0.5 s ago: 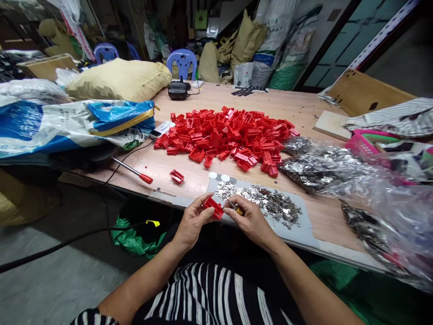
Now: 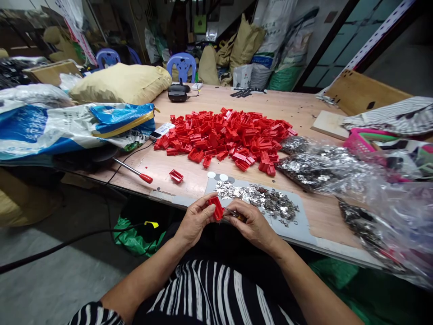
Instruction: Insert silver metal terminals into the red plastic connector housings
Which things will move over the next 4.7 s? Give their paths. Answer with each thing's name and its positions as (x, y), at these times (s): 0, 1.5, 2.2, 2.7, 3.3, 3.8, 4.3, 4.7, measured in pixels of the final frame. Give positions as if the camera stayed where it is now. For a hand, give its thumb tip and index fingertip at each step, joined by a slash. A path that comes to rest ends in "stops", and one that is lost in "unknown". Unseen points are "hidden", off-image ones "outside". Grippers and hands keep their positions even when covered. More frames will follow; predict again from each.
red plastic connector housing: (216, 209) (215, 206) (218, 210) (219, 210) (186, 184) stops
red plastic connector housing: (242, 164) (242, 164) (242, 164) (242, 164) (242, 164) (215, 188) (218, 211) (223, 216)
small yellow-handled screwdriver: (237, 215) (225, 214) hidden hidden hidden (231, 193) (280, 217) (269, 213)
left hand: (216, 206)/(217, 194) (219, 212)/(224, 200) (214, 203)/(211, 204) (216, 205)/(215, 208) (190, 187)/(182, 177) (207, 206)/(207, 187) (222, 217)/(218, 203) (227, 226)/(222, 208)
right hand: (225, 216)/(223, 217) (227, 214)/(222, 215) (231, 216)/(222, 200) (228, 214)/(218, 207) (243, 177)/(239, 173) (226, 196)/(217, 193) (267, 213)/(264, 210) (265, 212)/(263, 210)

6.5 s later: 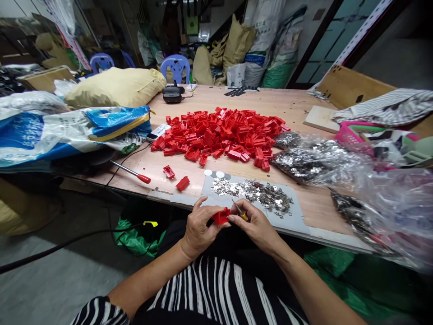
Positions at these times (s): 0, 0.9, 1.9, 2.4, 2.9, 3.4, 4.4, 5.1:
red plastic connector housing: (221, 217) (222, 223) (202, 201) (210, 202) (212, 205) (213, 200) (214, 199) (214, 203)
small yellow-handled screwdriver: (242, 213) (235, 219) (229, 190) (232, 199) (232, 203) (233, 206) hidden hidden
left hand: (230, 223)/(226, 212) (229, 234)/(225, 220) (212, 208)/(207, 198) (220, 209)/(212, 199) (222, 211)/(217, 201) (219, 208)/(219, 194) (220, 208)/(219, 197) (210, 194)/(211, 196)
right hand: (229, 214)/(234, 215) (230, 227)/(231, 221) (222, 192)/(222, 193) (222, 196)/(225, 201) (221, 202)/(226, 207) (229, 207)/(224, 204) (225, 208)/(222, 209) (226, 207)/(218, 194)

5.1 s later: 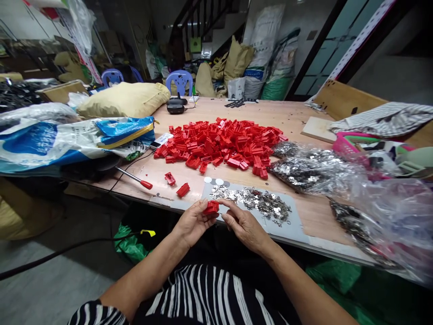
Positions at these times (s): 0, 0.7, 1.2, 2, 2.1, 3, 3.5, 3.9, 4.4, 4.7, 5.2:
red plastic connector housing: (211, 209) (212, 211) (206, 207) (208, 206) (209, 206) (210, 210) (207, 209) (183, 194) stops
red plastic connector housing: (233, 162) (233, 162) (233, 162) (233, 162) (233, 162) (233, 162) (233, 162) (233, 162) (231, 165) (213, 195) (211, 212)
small yellow-handled screwdriver: hidden hidden (225, 211) hidden hidden hidden hidden hidden hidden (227, 196) (254, 205)
left hand: (208, 200)/(210, 202) (207, 202)/(211, 205) (210, 212)/(211, 198) (214, 214)/(217, 200) (214, 214)/(216, 201) (206, 202)/(211, 204) (204, 201)/(204, 205) (190, 197)/(184, 188) (187, 194)/(182, 184) (205, 203)/(201, 188) (216, 218)/(209, 205)
right hand: (223, 214)/(216, 200) (221, 213)/(213, 204) (224, 213)/(218, 209) (221, 214)/(215, 214) (219, 214)/(215, 215) (218, 215)/(210, 203) (217, 203)/(209, 204) (235, 172)/(236, 165) (236, 166)/(235, 168) (219, 194)/(220, 199) (248, 204)/(247, 206)

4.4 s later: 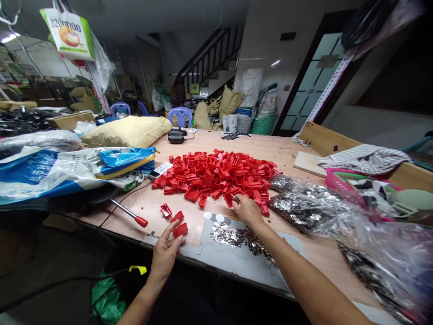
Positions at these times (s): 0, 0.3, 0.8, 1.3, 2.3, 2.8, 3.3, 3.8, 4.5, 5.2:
red plastic connector housing: (229, 200) (212, 237) (212, 261) (211, 259) (210, 258) (210, 262) (215, 272) (219, 282) (221, 285) (223, 284)
small yellow-handled screwdriver: hidden (228, 238) (257, 250) (252, 250) (241, 252) (240, 258) (235, 264) (234, 270) (238, 268) (242, 276)
left hand: (184, 235)/(178, 221) (204, 247)/(199, 227) (217, 268)/(208, 250) (216, 266)/(208, 248) (215, 265)/(209, 248) (217, 268)/(211, 249) (213, 258)/(219, 264) (218, 263)/(223, 270) (223, 267)/(227, 262) (229, 292)/(232, 274)
right hand: (235, 201)/(233, 203) (219, 235)/(220, 241) (251, 248)/(250, 251) (241, 242)/(237, 238) (241, 254)/(239, 252) (232, 256)/(232, 258) (229, 262)/(225, 263) (228, 272)/(223, 275) (226, 273)/(233, 272) (229, 280)/(231, 272)

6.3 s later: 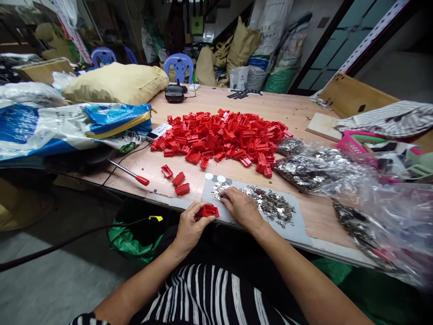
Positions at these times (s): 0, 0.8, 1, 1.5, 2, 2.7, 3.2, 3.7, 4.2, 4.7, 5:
red plastic connector housing: (209, 211) (211, 208) (213, 210) (220, 215) (220, 212) (219, 208) (219, 207) (220, 215) (222, 218) (191, 198) (183, 192)
small yellow-handled screwdriver: (232, 200) (231, 200) (238, 207) (232, 222) (235, 213) (230, 215) hidden hidden hidden hidden hidden
left hand: (215, 216)/(213, 205) (214, 212)/(214, 202) (216, 211)/(213, 199) (221, 216)/(222, 201) (225, 219)/(224, 203) (222, 215)/(227, 202) (222, 216)/(227, 204) (217, 206)/(216, 209) (219, 209)/(220, 212) (197, 197)/(191, 194) (191, 197)/(182, 184)
right hand: (223, 198)/(220, 196) (225, 202)/(224, 201) (229, 206)/(227, 209) (229, 223)/(226, 226) (237, 218)/(229, 212) (231, 217)/(225, 217) (228, 217)/(224, 218) (230, 220)/(222, 205) (231, 217)/(223, 214) (258, 185)/(256, 178) (256, 175)/(253, 166)

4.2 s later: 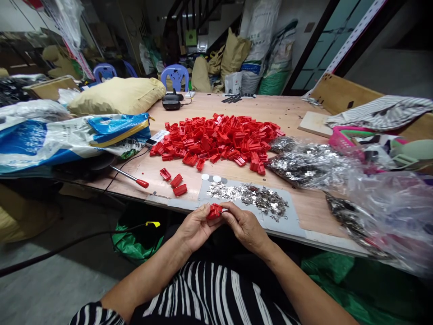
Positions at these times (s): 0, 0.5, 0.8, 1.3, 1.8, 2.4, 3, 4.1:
red plastic connector housing: (215, 212) (188, 196) (180, 191) stops
red plastic connector housing: (254, 166) (254, 166) (254, 161) (213, 211) (214, 218) (214, 216) (213, 212) (215, 216)
small yellow-handled screwdriver: hidden hidden hidden (221, 211) (256, 184) (249, 180) (247, 205) (231, 215)
left hand: (213, 205)/(214, 208) (192, 195)/(188, 194) (187, 196)/(179, 185) (209, 205)/(211, 199) (214, 213)/(214, 205) (214, 214)/(212, 205) (218, 215)/(211, 205) (220, 223)/(219, 208)
right hand: (224, 212)/(217, 210) (252, 182)/(249, 176) (250, 173)/(247, 165) (215, 213)/(209, 214) (253, 187)/(251, 187) (249, 182)/(249, 184) (244, 206)/(240, 203) (224, 216)/(223, 220)

